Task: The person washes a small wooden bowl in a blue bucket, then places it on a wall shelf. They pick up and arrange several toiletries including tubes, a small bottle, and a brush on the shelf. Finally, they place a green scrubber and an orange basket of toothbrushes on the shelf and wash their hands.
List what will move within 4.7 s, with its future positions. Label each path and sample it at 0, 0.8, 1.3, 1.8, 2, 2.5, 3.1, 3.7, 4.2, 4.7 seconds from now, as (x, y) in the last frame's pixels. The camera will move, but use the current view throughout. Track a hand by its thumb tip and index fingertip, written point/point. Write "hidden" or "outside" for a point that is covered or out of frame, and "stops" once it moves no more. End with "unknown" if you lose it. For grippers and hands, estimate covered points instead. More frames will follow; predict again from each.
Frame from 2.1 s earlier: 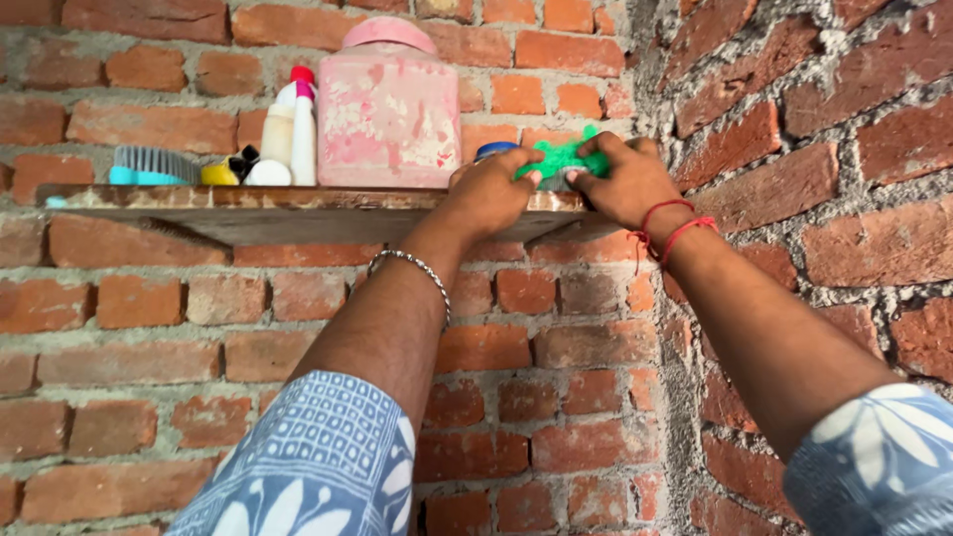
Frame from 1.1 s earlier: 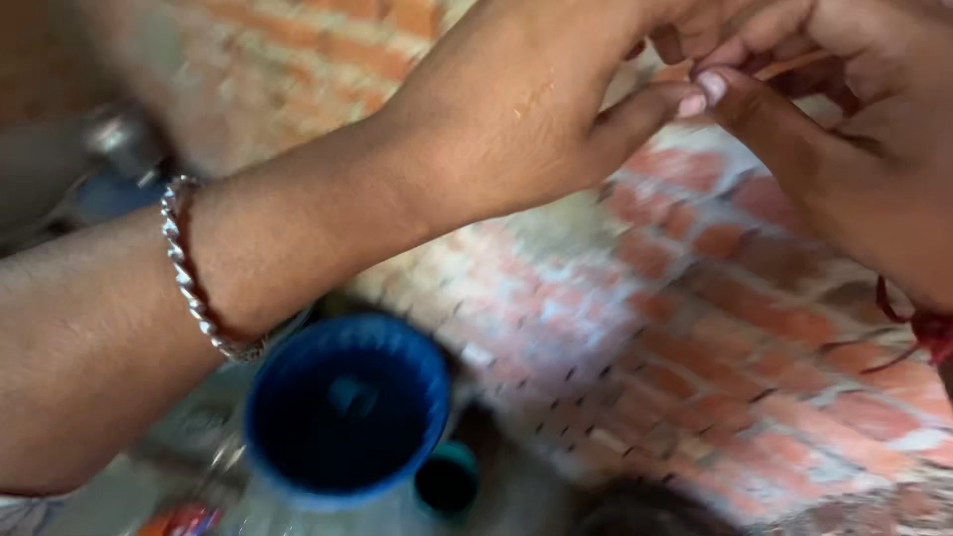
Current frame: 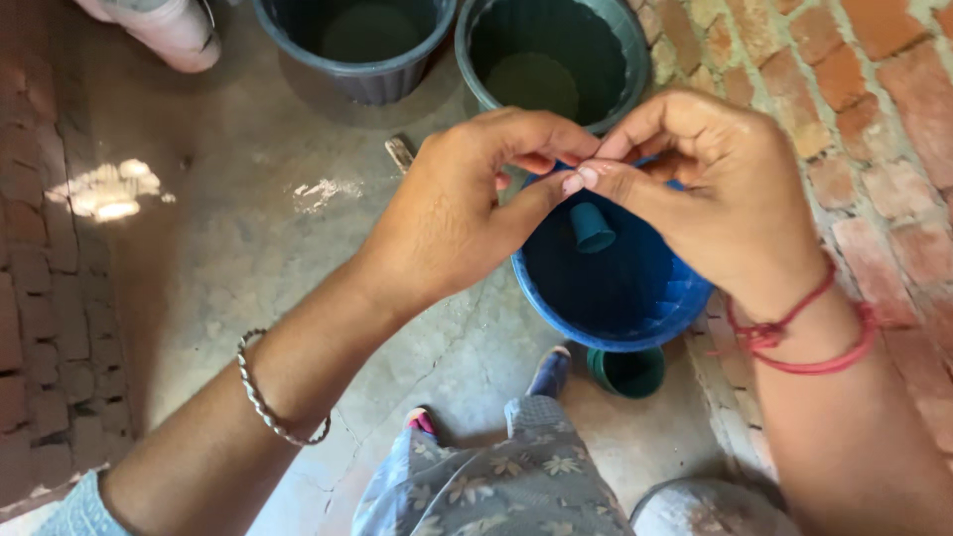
orange basket of toothbrushes: (448, 272) (448, 272) (448, 272) (448, 272) (448, 272) (448, 272) (448, 272) (403, 229) (401, 241) (397, 234)
left hand: (574, 184)/(589, 146) (491, 224)/(490, 215) (477, 235)/(483, 237) (385, 261)/(391, 249) (424, 236)/(430, 229) (480, 245)/(486, 244) (404, 266)/(408, 259) (394, 276)/(381, 246) (407, 283)/(392, 264) (385, 280)/(378, 250)
right hand: (596, 174)/(608, 158) (495, 222)/(490, 217) (492, 231)/(487, 232) (404, 261)/(398, 259) (437, 244)/(436, 240) (489, 256)/(485, 259) (420, 263)/(411, 261) (419, 263)/(418, 254) (450, 270)/(452, 262) (440, 267)/(441, 260)

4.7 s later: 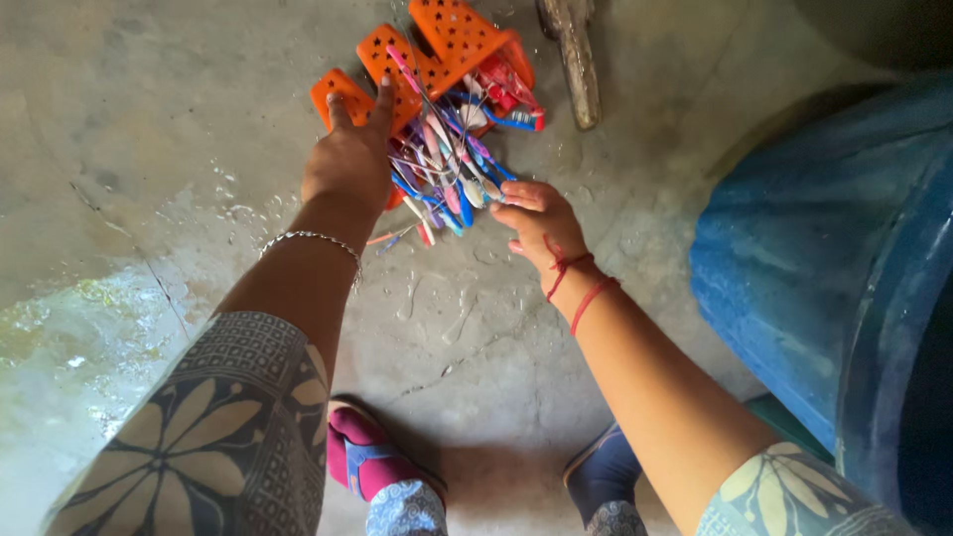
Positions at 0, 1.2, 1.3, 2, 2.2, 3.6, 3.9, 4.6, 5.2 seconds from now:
orange basket of toothbrushes: (427, 101) (450, 131) (455, 140) (484, 151) (483, 133) (535, 290) (538, 244) (511, 103) hidden
left hand: (358, 162)/(380, 77) (431, 247)/(406, 191) (442, 256)/(404, 192) (479, 264)/(469, 237) (442, 200)/(429, 193) (427, 259)/(409, 186) (413, 240)/(416, 203) (422, 217)/(413, 198) (474, 289)/(444, 266)
right hand: (495, 210)/(505, 190) (520, 184)/(622, 64) (505, 215)/(563, 104) (524, 235)/(511, 156) (534, 224)/(516, 159) (593, 224)/(585, 198) (619, 143)/(595, 108) (647, 251)/(643, 253) (895, 386)/(768, 290)

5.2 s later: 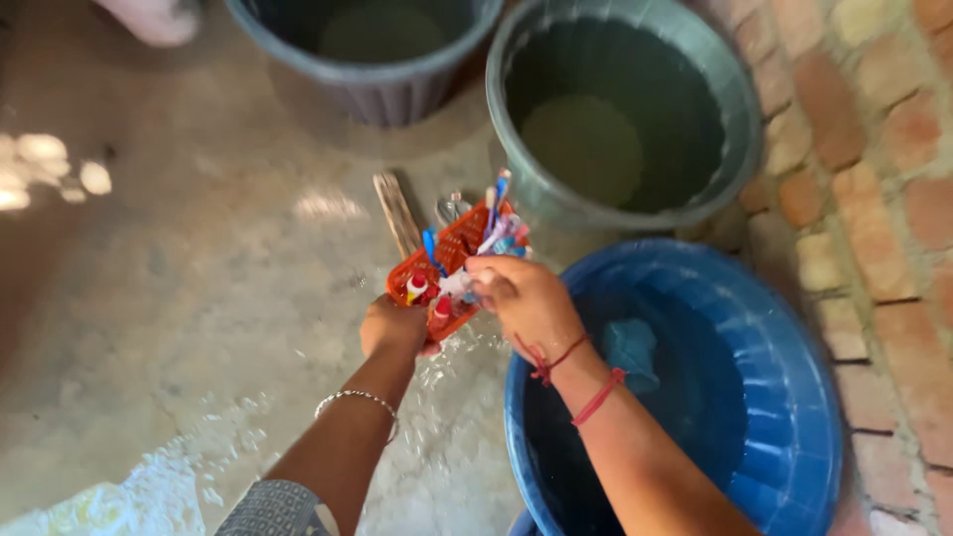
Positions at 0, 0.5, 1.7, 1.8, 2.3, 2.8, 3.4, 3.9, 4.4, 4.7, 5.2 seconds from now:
orange basket of toothbrushes: (454, 268) (410, 291) hidden hidden hidden hidden hidden hidden hidden hidden hidden
left hand: (422, 307)/(413, 307) (342, 347)/(350, 338) unknown
right hand: (483, 277)/(468, 270) (592, 277)/(577, 255) unknown

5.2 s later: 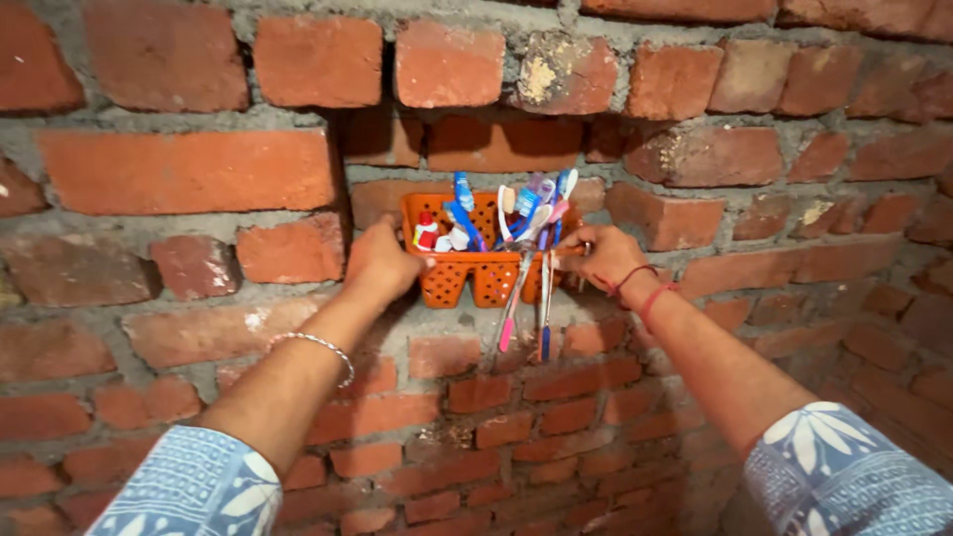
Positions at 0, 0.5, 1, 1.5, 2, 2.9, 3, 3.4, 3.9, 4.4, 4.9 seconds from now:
orange basket of toothbrushes: (488, 246) (497, 260) (458, 267) (371, 258) (429, 243) (471, 239) (470, 244) (462, 244) (469, 259) (477, 252) (473, 249)
left hand: (428, 262)/(401, 221) (438, 267)/(412, 221) (428, 298)/(440, 246) (455, 375)/(472, 335) (466, 350)/(475, 310) (449, 287)/(459, 277) (455, 276)/(462, 266) (457, 265)/(463, 258) (462, 265)/(472, 265) (453, 267)/(466, 256) (451, 263)/(462, 247)
right hand: (559, 264)/(562, 250) (572, 265)/(580, 245) (545, 309)/(554, 285) (546, 454)/(561, 424) (576, 448)/(589, 415) (529, 355)/(545, 314) (526, 345)/(547, 288) (521, 293)/(522, 249) (530, 289)/(519, 252) (530, 294)/(519, 258) (530, 309)/(517, 253)

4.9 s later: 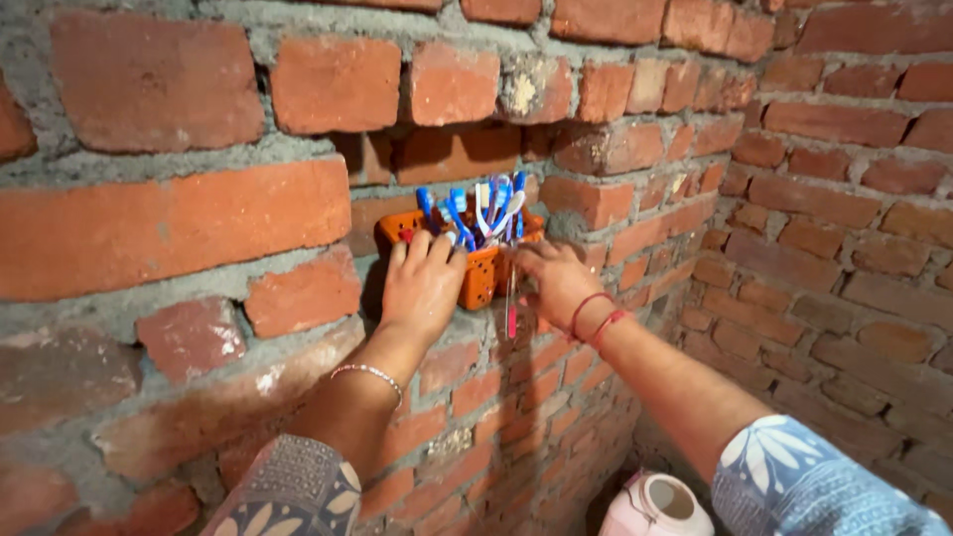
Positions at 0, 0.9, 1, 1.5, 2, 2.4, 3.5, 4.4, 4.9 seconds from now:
left hand: (451, 271)/(457, 253) (479, 291)/(494, 269) (494, 292)/(507, 274) (633, 346)/(646, 339) (857, 493)/(877, 481) outside unknown
right hand: (528, 300)/(506, 249) (531, 277)/(516, 245) (551, 285)/(532, 249) (693, 389)/(681, 345) outside/(948, 507) outside unknown

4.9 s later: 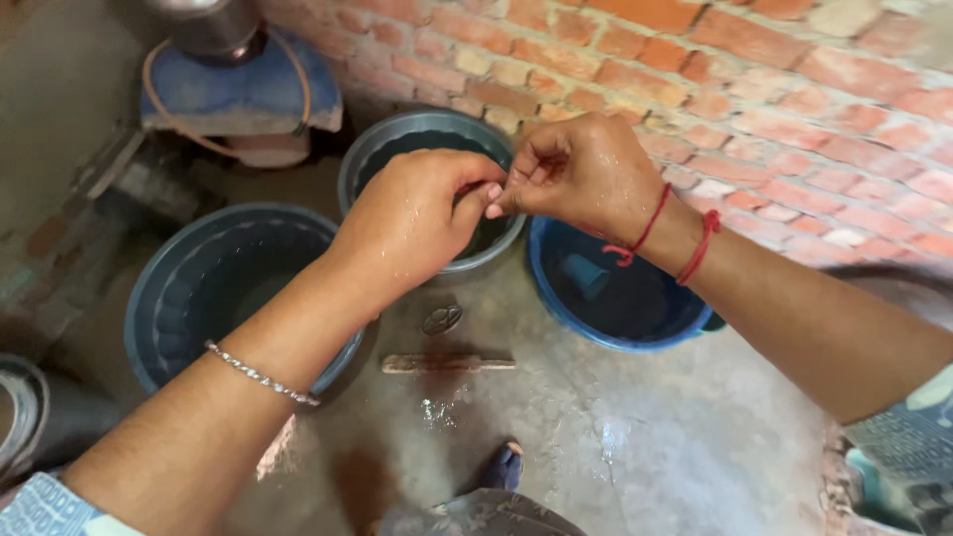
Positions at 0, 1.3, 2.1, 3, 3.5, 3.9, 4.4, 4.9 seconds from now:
left hand: (498, 188)/(501, 180) (393, 135)/(390, 136) (347, 141)/(360, 131) (341, 161)/(334, 166) (262, 229)/(280, 239) (239, 257)/(269, 279) (237, 251)/(275, 263) (115, 217)/(133, 244)
right hand: (498, 199)/(522, 190) (405, 130)/(404, 134) (355, 143)/(335, 138) (326, 172)/(271, 169) (246, 250)/(277, 256) (242, 277)/(277, 281) (253, 264)/(256, 270) (143, 224)/(137, 231)

